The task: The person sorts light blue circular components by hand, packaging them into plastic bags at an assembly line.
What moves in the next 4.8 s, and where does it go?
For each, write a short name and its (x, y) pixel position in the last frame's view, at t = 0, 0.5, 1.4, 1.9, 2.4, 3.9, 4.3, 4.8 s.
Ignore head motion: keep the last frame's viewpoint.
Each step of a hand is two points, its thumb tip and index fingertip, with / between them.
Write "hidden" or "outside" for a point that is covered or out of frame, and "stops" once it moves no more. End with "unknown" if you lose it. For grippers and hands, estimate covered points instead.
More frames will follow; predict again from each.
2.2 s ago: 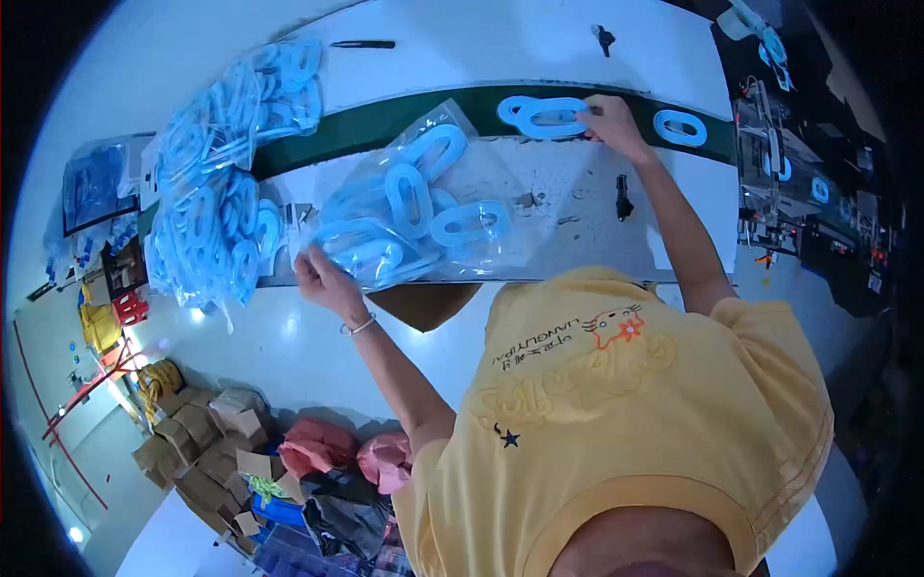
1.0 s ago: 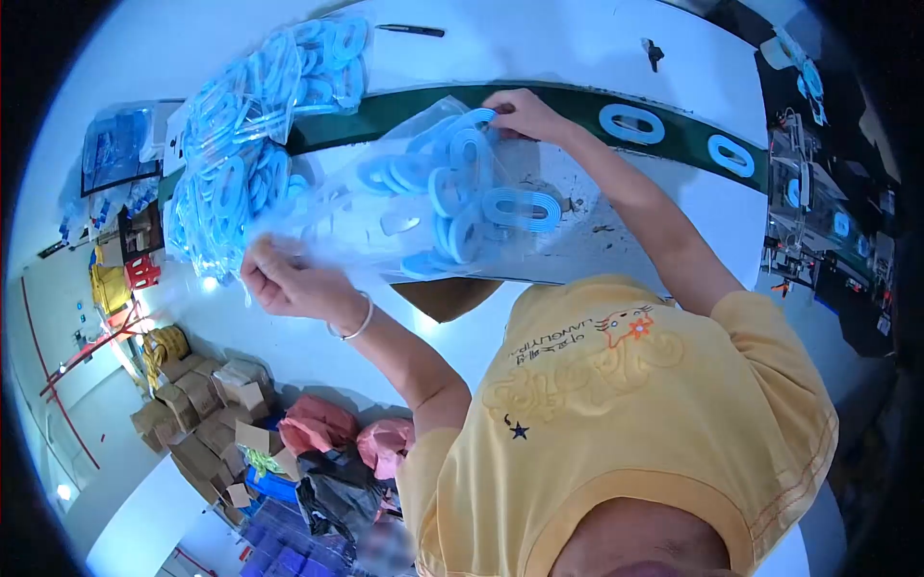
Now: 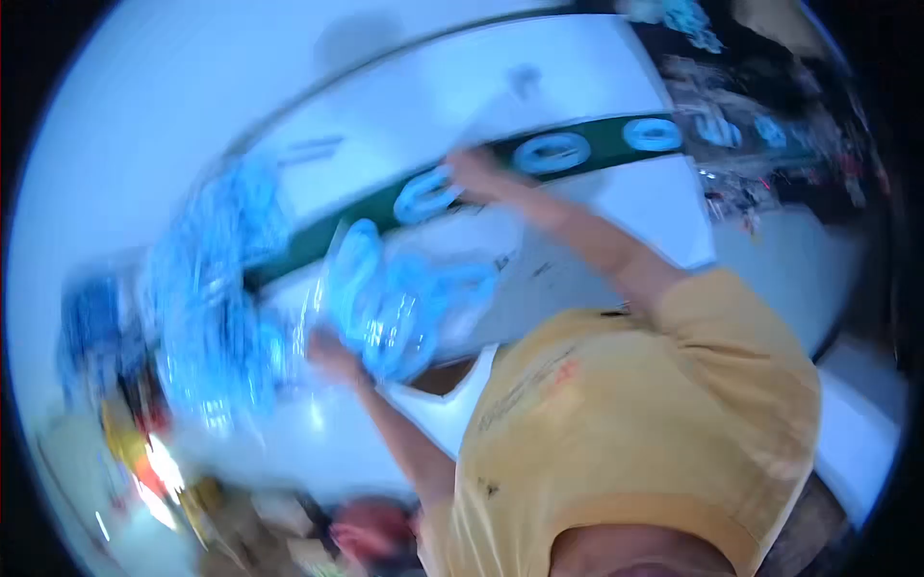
clear plastic bag: (361, 303) (352, 302) (348, 320) (352, 308) (351, 311) (350, 310) (341, 321) (307, 336)
light blue oval ring: (429, 195) (547, 174) (547, 174) (547, 174) (547, 174) hidden hidden hidden
light blue oval ring: hidden (434, 284) (479, 180) (479, 180) (479, 180) (479, 180) hidden hidden
light blue oval ring: hidden hidden (359, 259) (427, 197) (687, 188) (687, 188) (687, 188) hidden
light blue oval ring: hidden hidden hidden hidden hidden (358, 252) (348, 269) (435, 210)
left hand: (330, 334)/(321, 332) (324, 323)/(316, 322) (329, 324)/(317, 323) (342, 351)/(328, 352) (338, 351)/(324, 350) (341, 350)/(326, 350) (322, 368)/(309, 375) (282, 404)/(275, 400)
right hand: (449, 171)/(453, 172) (466, 288)/(461, 271) (452, 231)/(438, 215) (454, 187)/(459, 192) (474, 215)/(471, 211) (433, 245)/(429, 235) (391, 274)/(386, 255) (462, 187)/(465, 183)

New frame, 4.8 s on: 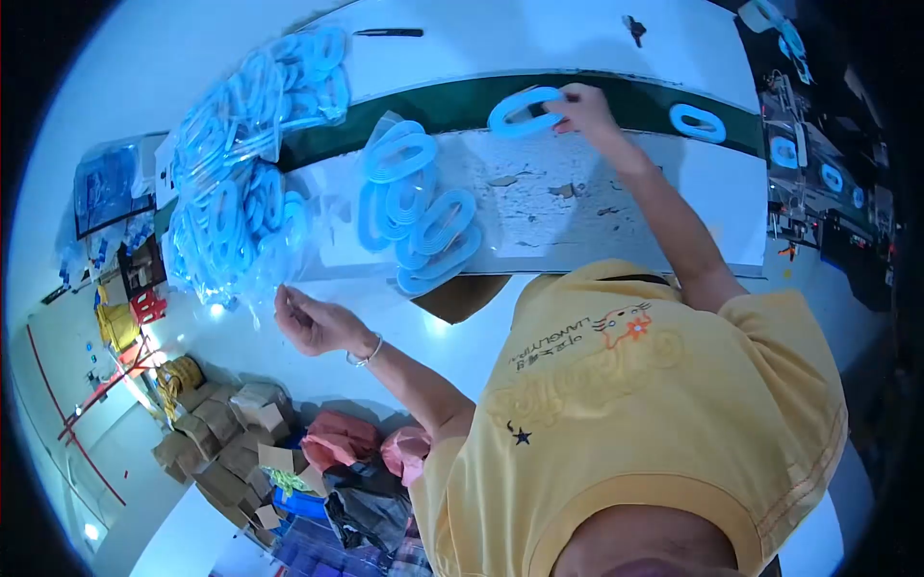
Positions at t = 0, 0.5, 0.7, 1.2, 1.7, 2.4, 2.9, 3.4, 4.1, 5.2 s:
clear plastic bag: (339, 216) (311, 230) (294, 246) (253, 232) (325, 224) (329, 230) (334, 225) (313, 226) (252, 292) (301, 414)
light blue oval ring: (527, 111) (599, 100) (599, 100) (599, 100) (599, 100) (599, 100) hidden hidden hidden hidden
light blue oval ring: (443, 221) (443, 221) (443, 221) (453, 221) (545, 95) (670, 169) (670, 169) (670, 169) hidden hidden
light blue oval ring: hidden hidden hidden (385, 173) (385, 173) (456, 111) (547, 106) (547, 106) (547, 106) hidden
light blue oval ring: hidden hidden hidden hidden hidden (397, 180) (401, 144) (467, 112) stops
light blue oval ring: hidden hidden hidden hidden hidden hidden (417, 188) (401, 182) (390, 147) (653, 206)
left hand: (292, 291)/(285, 285) (268, 285)/(259, 277) (232, 307)/(221, 303) (204, 254)/(199, 247) (351, 240)/(347, 233) (348, 240)/(344, 233) (352, 240)/(346, 232) (321, 250)/(318, 243) (260, 342)/(248, 338) (310, 439)/(302, 436)
right hand: (548, 105)/(550, 103) (418, 167)/(407, 146) (417, 178)/(408, 163) (452, 203)/(425, 178) (570, 82)/(570, 81) (482, 118)/(468, 103) (419, 152)/(410, 131) (418, 191)/(407, 169) (428, 142)/(407, 125) (408, 170)/(389, 160)

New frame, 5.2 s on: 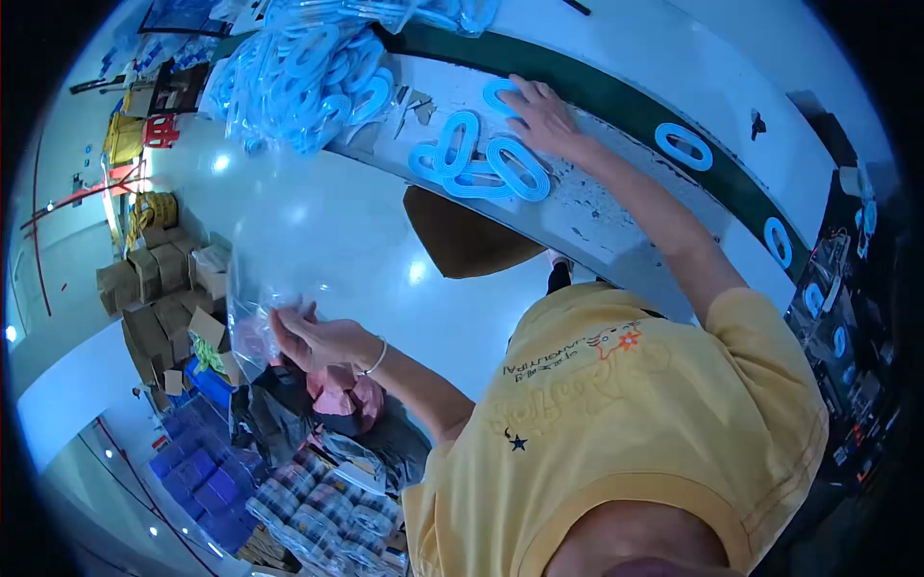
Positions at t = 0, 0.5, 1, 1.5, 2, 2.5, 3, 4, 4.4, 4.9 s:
clear plastic bag: (274, 288) (447, 227) (458, 249) stops
clear bag of blue rings: (448, 13) (448, 13) (448, 13) (448, 13) (448, 13) (448, 13) (448, 13) (415, 4) (357, 18) outside
open cardboard box: (465, 235) (465, 235) (458, 232) (466, 233) (466, 233) (466, 233) (466, 233) (481, 209) (481, 205) (434, 276)
light blue oval ring: (504, 97) (779, 219) (779, 219) (779, 219) (779, 219) (779, 219) (779, 219) hidden hidden hidden
light blue oval ring: (517, 167) (497, 163) (525, 72) (727, 166) (727, 166) (727, 166) (727, 166) hidden hidden hidden
light blue oval ring: (456, 144) (456, 144) (456, 144) (473, 105) (637, 96) (637, 96) (637, 96) hidden hidden hidden
light blue oval ring: (479, 182) (479, 182) (479, 182) (485, 174) (497, 155) (499, 52) (548, 74) hidden hidden hidden
light blue oval ring: (433, 163) (433, 163) (433, 163) (431, 161) (436, 156) (436, 160) (457, 158) (713, 173) stops
left hand: (280, 318)/(272, 310) (423, 257)/(417, 249) (449, 246)/(439, 237) (481, 192)/(473, 164) (499, 187)/(490, 147) (447, 163)/(426, 134) (439, 136)/(434, 134) (478, 251)/(479, 254) (469, 259)/(471, 262) (448, 310)/(448, 307)
right hand: (516, 112)/(506, 93) (503, 175)/(501, 142) (533, 75)/(524, 55) (500, 121)/(490, 88) (508, 170)/(494, 148) (509, 61)/(511, 62) (479, 139)/(474, 138) (447, 33)/(454, 33) (347, 30)/(352, 32) outside

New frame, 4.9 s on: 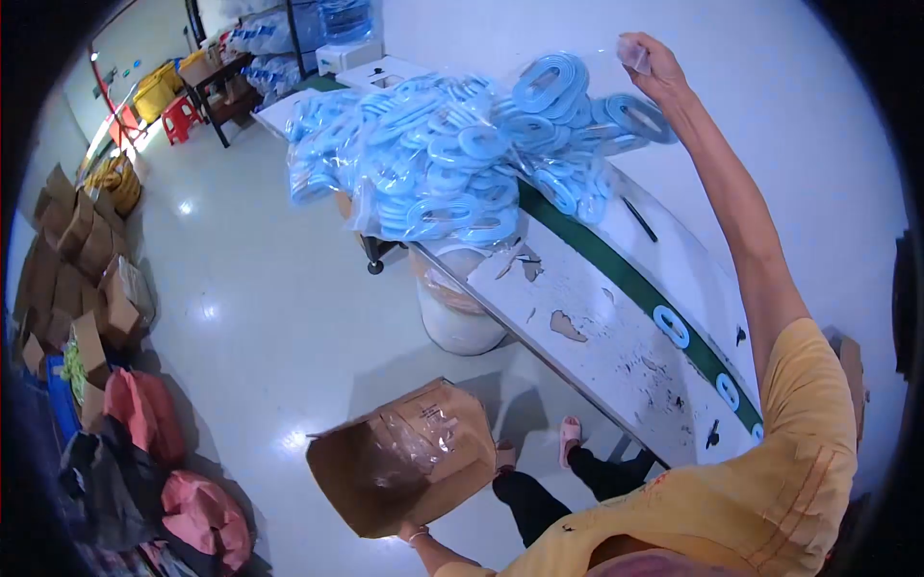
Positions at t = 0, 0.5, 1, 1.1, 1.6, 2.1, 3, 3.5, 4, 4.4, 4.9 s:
clear bag of blue rings: (577, 108) (610, 194) (659, 287) (692, 287) (652, 296) (658, 309) (666, 318) (676, 326) (642, 334) (705, 349) (724, 352)
open cardboard box: (404, 459) (435, 453) stops
left hand: (404, 502)/(403, 498) (559, 484)/(557, 482) (657, 361)/(644, 346) (693, 340)/(684, 320) (653, 353)/(652, 354) (678, 368)/(683, 371) (667, 337)/(674, 325) (709, 273)/(707, 263) (631, 269)/(611, 279) (723, 311)/(720, 315) (748, 245)/(745, 252)
right hand: (629, 35)/(624, 34) (699, 90)/(689, 84) (652, 383)/(663, 385) (663, 372)/(662, 376) (644, 395)/(643, 400) (686, 364)/(683, 379) (684, 379)/(682, 381) (700, 357)/(694, 359) (674, 342)/(679, 324) (699, 372)/(697, 355) (700, 380)/(694, 366)

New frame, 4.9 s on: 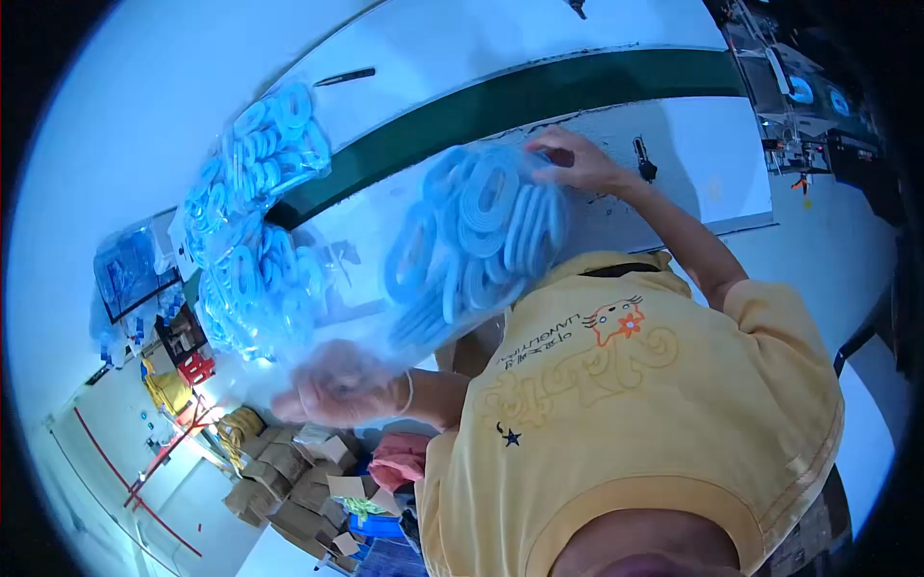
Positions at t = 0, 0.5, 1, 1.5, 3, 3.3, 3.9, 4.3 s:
clear bag of blue rings: (462, 252) (443, 234) (426, 240) (419, 242) (423, 231) (419, 236) stops
light blue oval ring: hidden (546, 171) (584, 138) (644, 75) hidden hidden hidden hidden
light blue oval ring: hidden hidden hidden hidden (482, 195) (483, 109) (544, 94) (544, 94)
left hand: (288, 364)/(296, 383) (341, 263)/(333, 256) (457, 190)/(422, 174) (464, 190)/(428, 173) (365, 249)/(349, 258) (359, 253)/(350, 263) stops
right hand: (542, 170)/(527, 151) (550, 172)/(542, 154) (591, 109)/(591, 106) (571, 135)/(577, 116) (506, 185)/(504, 170) (503, 104)/(505, 99) (499, 100)/(500, 101) (492, 154)/(487, 145)

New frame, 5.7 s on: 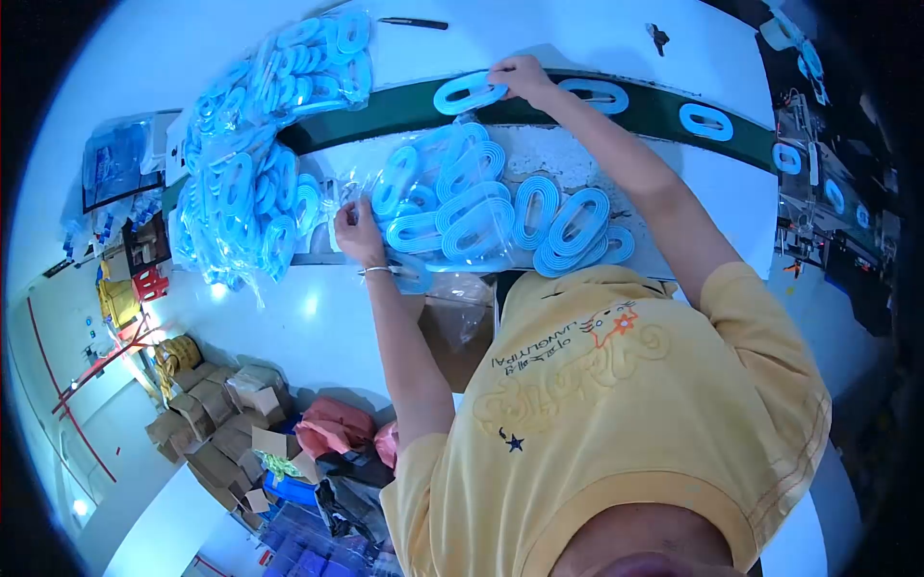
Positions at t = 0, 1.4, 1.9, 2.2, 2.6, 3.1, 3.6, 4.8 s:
clear bag of blue rings: (430, 202) (433, 193) (430, 194) (425, 194) (429, 196) (423, 194) (418, 193) (365, 204)
light blue oval ring: (471, 92) (758, 139) (758, 139) (758, 139) hidden hidden hidden hidden
light blue oval ring: hidden (540, 91) (571, 102) (571, 102) (571, 102) (571, 102) (571, 102) hidden
light blue oval ring: hidden (542, 202) (550, 201) (537, 108) (550, 98) (550, 98) (550, 98) hidden
light blue oval ring: hidden hidden hidden hidden (499, 188) (493, 93) (565, 90) (565, 90)
light blue oval ring: hidden hidden hidden hidden hidden (485, 162) (522, 132) (693, 116)
left hand: (361, 199)/(354, 206) (356, 211)/(351, 219) (343, 224)/(349, 231) (344, 221)/(350, 230) (344, 217)/(350, 227) (345, 216)/(351, 226) (331, 223)/(338, 236) (240, 263)/(257, 287)
right hand: (490, 75)/(490, 72) (553, 117)/(548, 79) (557, 199)/(551, 179) (560, 105)/(561, 104) (518, 180)/(511, 160) (514, 81)/(516, 74) (534, 123)/(532, 124) (493, 88)/(496, 84)

